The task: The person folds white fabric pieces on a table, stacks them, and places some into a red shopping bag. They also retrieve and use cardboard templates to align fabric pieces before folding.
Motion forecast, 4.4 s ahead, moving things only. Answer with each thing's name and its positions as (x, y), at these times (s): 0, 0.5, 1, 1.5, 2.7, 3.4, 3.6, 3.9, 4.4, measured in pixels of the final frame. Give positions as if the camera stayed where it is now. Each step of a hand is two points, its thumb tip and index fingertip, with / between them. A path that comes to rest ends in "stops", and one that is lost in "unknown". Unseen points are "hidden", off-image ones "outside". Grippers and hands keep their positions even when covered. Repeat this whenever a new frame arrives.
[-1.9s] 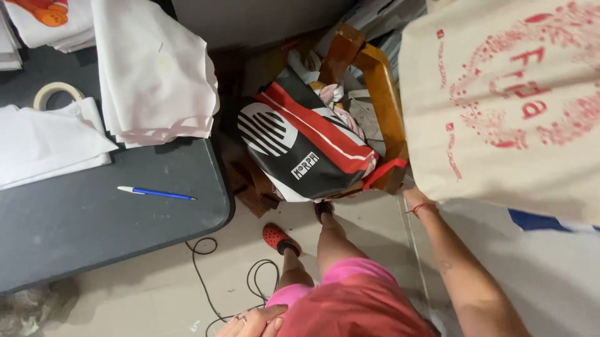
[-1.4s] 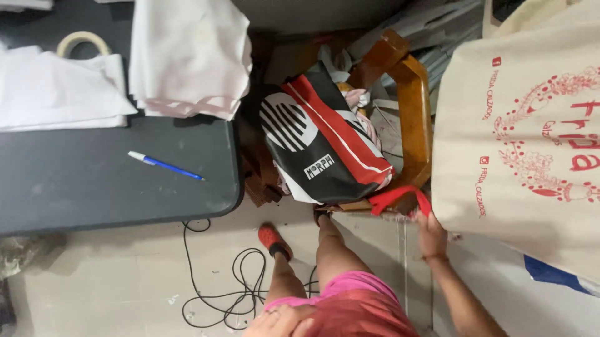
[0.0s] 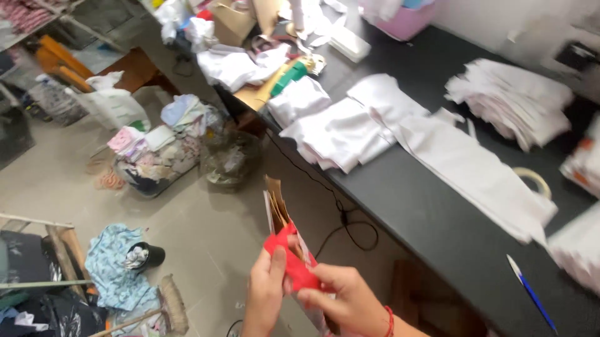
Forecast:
striped shopping bag with red handles: (292, 257) (246, 161) (223, 149) (239, 176) (187, 141) (197, 167) (193, 170) (229, 199) (219, 198)
left hand: (279, 252)/(292, 254) (252, 203)/(267, 192) (257, 198)/(262, 194) (202, 187)/(223, 204) (191, 223)/(233, 236) (215, 253)/(258, 266) (214, 254)/(260, 264) (259, 288)/(276, 297) (251, 277)/(273, 280)
right hand: (300, 296)/(305, 298) (259, 202)/(246, 205) (255, 188)/(244, 166) (314, 176)/(311, 172) (273, 244)/(264, 234) (270, 239)/(269, 208) (275, 238)/(264, 229) (270, 215)/(275, 205) (251, 221)/(243, 215)

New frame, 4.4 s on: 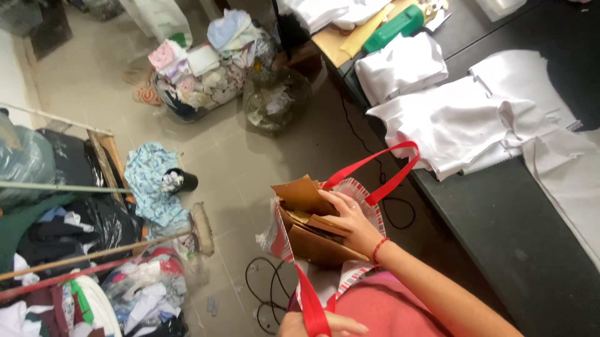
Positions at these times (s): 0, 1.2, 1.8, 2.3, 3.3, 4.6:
striped shopping bag with red handles: (321, 242) (328, 232) (339, 232) (349, 230) (381, 225) (343, 233)
long brown cardboard template: (302, 197) (448, 147) (531, 166) (565, 298) (562, 289) (562, 289)
left hand: (338, 333)/(355, 330) (298, 322)/(334, 312) (307, 315)/(323, 283) (305, 301)/(329, 294) (359, 306)/(386, 305) (344, 331)/(377, 324)
right hand: (324, 230)/(315, 220) (439, 192)/(440, 192) outside outside outside (332, 234)/(359, 195)

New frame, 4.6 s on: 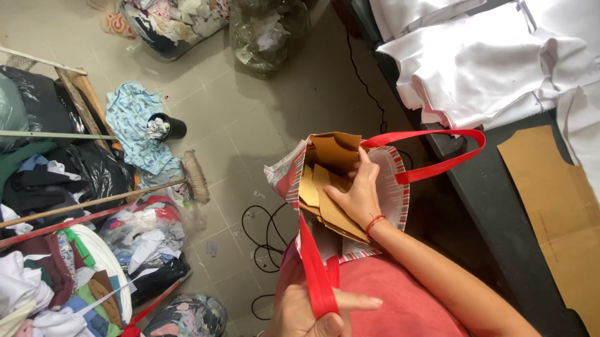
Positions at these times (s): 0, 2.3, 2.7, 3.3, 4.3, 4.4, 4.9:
striped shopping bag with red handles: (342, 198) (397, 255) (431, 314) outside hidden hidden hidden
right hand: (328, 190)/(362, 148) (462, 204)/(445, 206) outside outside outside outside (476, 227)/(463, 220)

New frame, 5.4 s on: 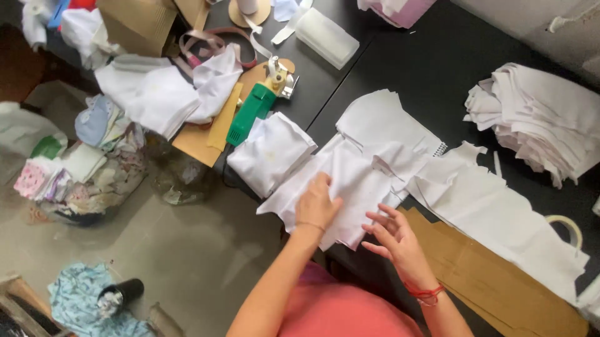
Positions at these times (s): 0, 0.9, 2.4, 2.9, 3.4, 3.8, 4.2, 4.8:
wide folded white fabric piece: (333, 192) (444, 241) (416, 224) (454, 246) (445, 257) (438, 253) (446, 267) (447, 256)
folded white fabric stack with yellow mark: (272, 154) (272, 154) (202, 98) (201, 104) stops
small white fabric scrap: hidden (383, 164) (383, 164) (383, 164) (383, 164) (383, 164) (383, 164) (431, 123)
left hand: (340, 202)/(332, 188) (249, 174)/(231, 164) (183, 109)/(191, 114) (241, 129)/(240, 121) (312, 192)/(298, 165) (334, 142)/(324, 128) (361, 125)/(347, 104) (424, 142)/(418, 135)
right hand: (379, 227)/(380, 208) (458, 238)/(477, 223) (431, 224)/(442, 214) (465, 246)/(475, 240) (460, 259)/(470, 252) (449, 255)/(457, 248) (461, 271)/(465, 268) (463, 260)/(472, 252)

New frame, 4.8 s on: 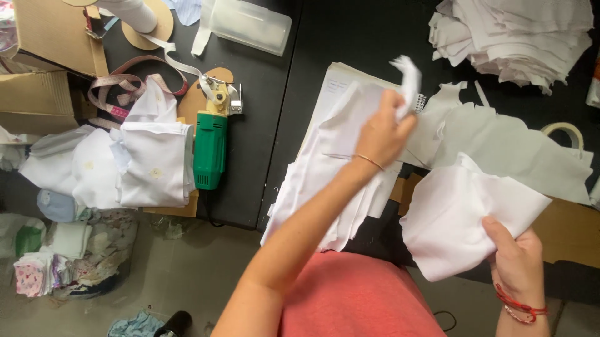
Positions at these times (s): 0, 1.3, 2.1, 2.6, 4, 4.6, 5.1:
wide folded white fabric piece: (466, 215) (468, 215) (453, 218) (409, 143) (300, 114) stops
stack of curved white fabric pieces: (356, 112) (367, 116) (348, 84) (255, 67) (255, 67) (255, 67) hidden
folded white fabric panel: (319, 197) (319, 197) (319, 197) (319, 197) (370, 216) (296, 74) (273, 73)
left hand: (409, 118)/(400, 110) (326, 145)/(313, 127) (325, 70)/(312, 57) (308, 188)/(302, 172) (330, 229)/(329, 221) (252, 121)/(237, 103) (296, 196)/(283, 191)
right hand: (486, 221)/(492, 208) (486, 220)/(489, 208) (475, 220)/(478, 208) (434, 142)/(438, 123) (406, 208)/(415, 201) (376, 42)/(381, 31) (363, 214)/(361, 207)

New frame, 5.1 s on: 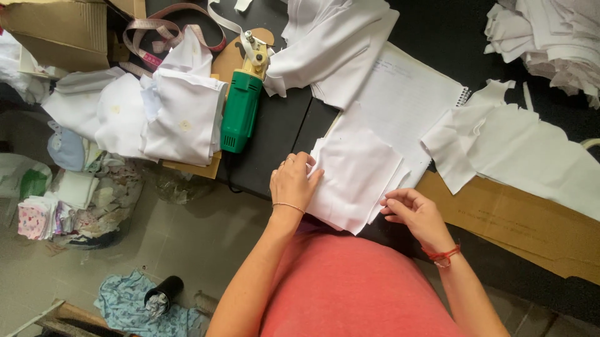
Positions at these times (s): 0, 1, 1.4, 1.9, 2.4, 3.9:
bundle of long white fabric strips: (354, 178) (341, 175) (322, 190) (341, 193) (356, 179) (341, 180)
left hand: (320, 173)/(309, 166) (349, 202)/(341, 180) (319, 181)/(321, 181) (288, 197)/(311, 182) (258, 191)/(257, 188) (286, 192)/(269, 175)
right hand: (389, 200)/(387, 193) (373, 167)/(378, 164) (333, 207)/(339, 199) (391, 175)/(383, 169) (443, 178)/(442, 181) (425, 182)/(439, 176)

